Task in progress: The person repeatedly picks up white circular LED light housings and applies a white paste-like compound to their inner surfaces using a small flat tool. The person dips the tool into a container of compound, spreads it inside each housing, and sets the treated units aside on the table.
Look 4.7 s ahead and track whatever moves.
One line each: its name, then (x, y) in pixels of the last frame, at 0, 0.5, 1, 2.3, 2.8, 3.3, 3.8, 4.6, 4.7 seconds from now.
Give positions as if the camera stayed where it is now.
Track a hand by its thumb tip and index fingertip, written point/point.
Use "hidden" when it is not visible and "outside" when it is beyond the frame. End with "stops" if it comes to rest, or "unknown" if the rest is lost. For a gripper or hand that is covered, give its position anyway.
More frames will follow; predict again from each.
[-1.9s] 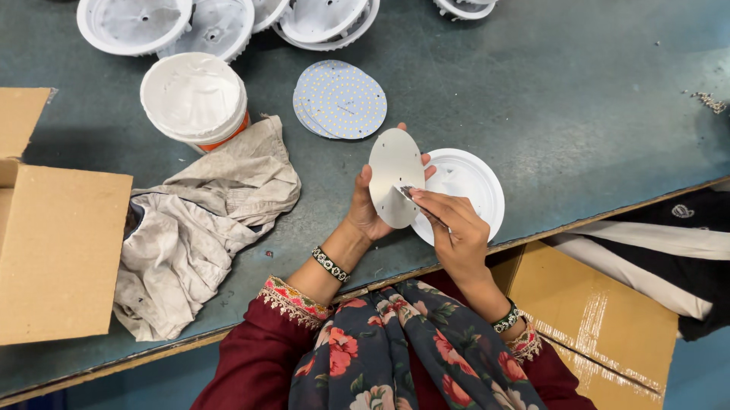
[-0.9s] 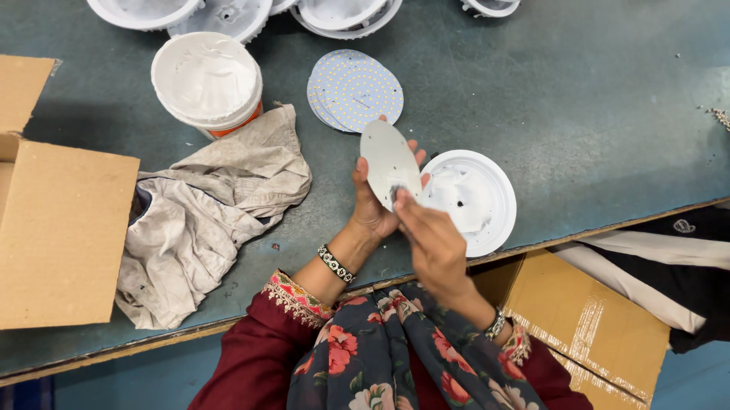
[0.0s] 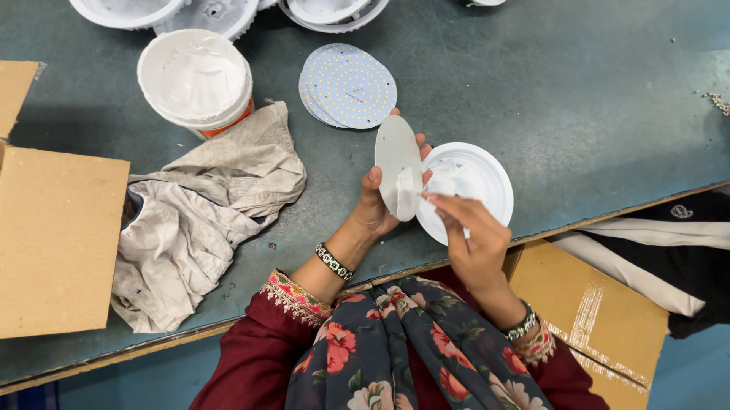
round metal-backed LED board: (398, 167) (397, 164) (395, 170) (356, 147) (353, 145) (356, 143) (366, 141) stops
small flat metal scraper: (429, 197) (408, 198) (420, 181) (394, 204) (397, 182) (402, 161) (200, 60) stops
left hand: (376, 172)/(395, 121) (373, 163)/(399, 129) (355, 157)/(400, 116) (312, 137)/(344, 97) (314, 147)/(348, 87) (305, 131)/(353, 86) (319, 125)/(368, 100) (312, 126)/(361, 94) (312, 127)/(362, 93)
right hand: (444, 208)/(433, 195) (431, 211)/(420, 195) (441, 195)/(431, 181) (420, 219)/(405, 206) (414, 186)/(404, 175) (419, 165)/(413, 150) (210, 39)/(202, 57) (212, 41)/(199, 55) (212, 38)/(194, 43)

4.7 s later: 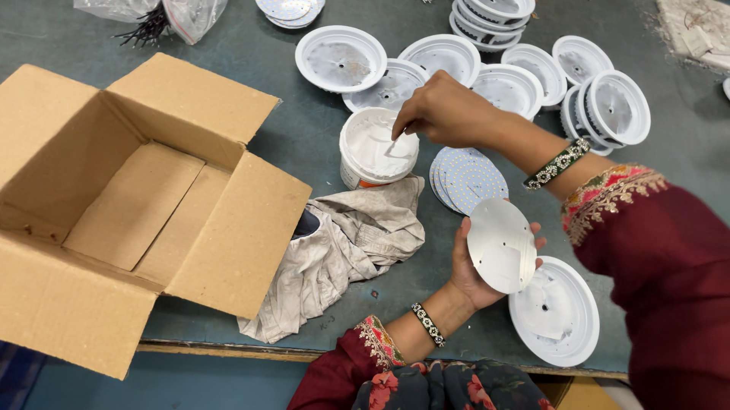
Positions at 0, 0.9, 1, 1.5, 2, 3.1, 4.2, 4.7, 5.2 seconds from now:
round metal-backed LED board: (502, 245) (491, 237) (492, 238) (498, 244) (498, 252) (539, 269) (542, 268) (528, 260) (514, 252)
small flat metal scraper: (394, 142) (518, 206) (520, 220) (512, 233) (523, 269) (578, 262) (584, 276) (567, 280) (555, 281)
left hand: (461, 219)/(508, 204) (451, 219)/(493, 193) (460, 226)/(491, 189) (467, 232)/(497, 194) (467, 233)/(501, 202) (539, 297)/(539, 212) (554, 303)/(537, 212) (526, 276)/(528, 216) (497, 257)/(516, 217)
right hand: (413, 133)/(398, 133) (546, 216)/(539, 203) (546, 233)/(541, 217) (514, 255)/(513, 236) (533, 295)/(524, 276) (587, 267)/(585, 255) (581, 278)/(582, 261) (562, 281)/(565, 265) (552, 287)/(552, 270)

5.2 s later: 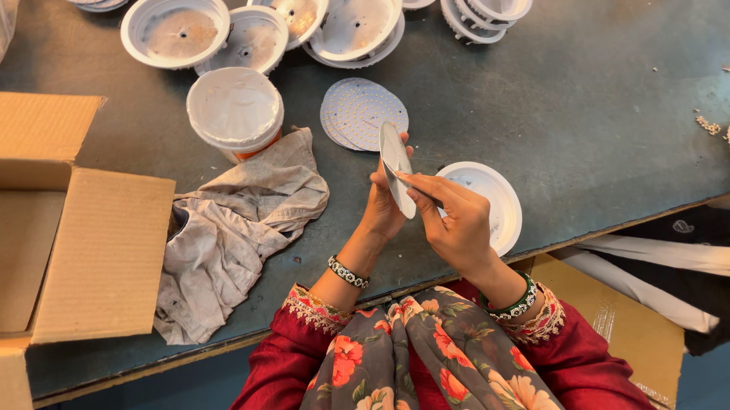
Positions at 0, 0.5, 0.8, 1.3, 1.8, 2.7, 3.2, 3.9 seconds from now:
small flat metal scraper: (411, 183) (385, 206) (422, 170) (403, 200) (422, 176) (425, 205) (427, 181) (418, 182)
left hand: (371, 181)/(397, 135) (350, 163)/(397, 135) (359, 163)/(406, 127) (360, 164)/(409, 130) (349, 160)/(401, 125) (362, 166)/(402, 133) stops
right hand: (411, 190)/(404, 174) (408, 225)/(395, 208) (445, 181)/(437, 167) (433, 214)/(414, 202) (442, 199)/(428, 186) (445, 218)/(435, 208) (446, 195)/(436, 187) (439, 194)/(427, 184)

